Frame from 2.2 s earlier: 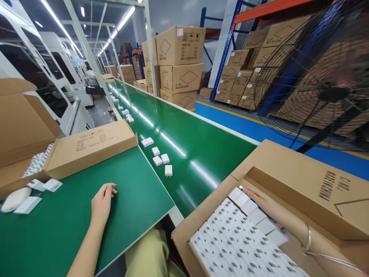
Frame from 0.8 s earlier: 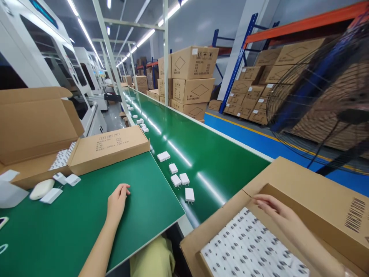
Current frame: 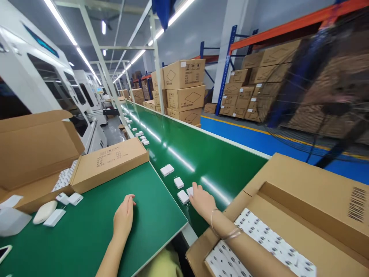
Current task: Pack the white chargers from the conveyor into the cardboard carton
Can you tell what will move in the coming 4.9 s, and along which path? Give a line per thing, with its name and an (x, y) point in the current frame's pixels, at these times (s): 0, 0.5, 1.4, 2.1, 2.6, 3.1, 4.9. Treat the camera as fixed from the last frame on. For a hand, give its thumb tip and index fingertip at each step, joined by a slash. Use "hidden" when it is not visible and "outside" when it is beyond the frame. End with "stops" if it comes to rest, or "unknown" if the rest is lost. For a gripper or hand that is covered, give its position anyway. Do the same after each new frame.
white charger: hidden hidden (212, 213) (215, 200) (223, 189) (177, 203) (339, 222)
white charger: (190, 192) (216, 194) (213, 198) (217, 198) (231, 186) hidden hidden
white charger: (183, 197) (197, 207) (203, 211) (208, 213) (211, 215) hidden hidden
white charger: (179, 182) (179, 182) (190, 195) hidden hidden hidden hidden
pair of white chargers: (167, 170) (167, 170) (167, 170) (167, 170) (167, 170) (167, 170) (214, 214)
left hand: (133, 199)/(137, 197) (186, 205)/(193, 200) (198, 207)/(199, 201) (200, 203)/(202, 200) (204, 216)/(211, 213) (161, 210)/(165, 203) (199, 226)/(207, 222)
right hand: (192, 195)/(193, 188) (203, 198)/(204, 192) (220, 220)/(204, 198) (216, 210)/(212, 204) (220, 201)/(217, 195) (174, 211)/(171, 203) (290, 239)/(286, 265)

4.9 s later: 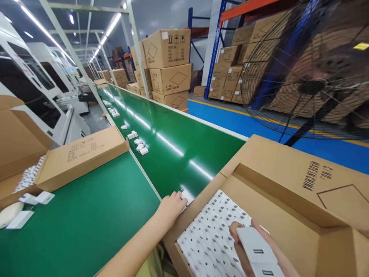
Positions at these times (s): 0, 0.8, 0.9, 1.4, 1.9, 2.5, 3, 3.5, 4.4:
pair of white chargers: (186, 197) (189, 197) (188, 197) (167, 180) (173, 192) (175, 199) (183, 214) (201, 244) hidden
left hand: (174, 208)/(183, 204) (180, 198)/(189, 196) (180, 197)/(188, 194) (173, 186)/(176, 185) (159, 172)/(161, 167) (122, 181)/(129, 180) (128, 183)/(134, 180) (137, 185)/(142, 180) (139, 185)/(145, 181)

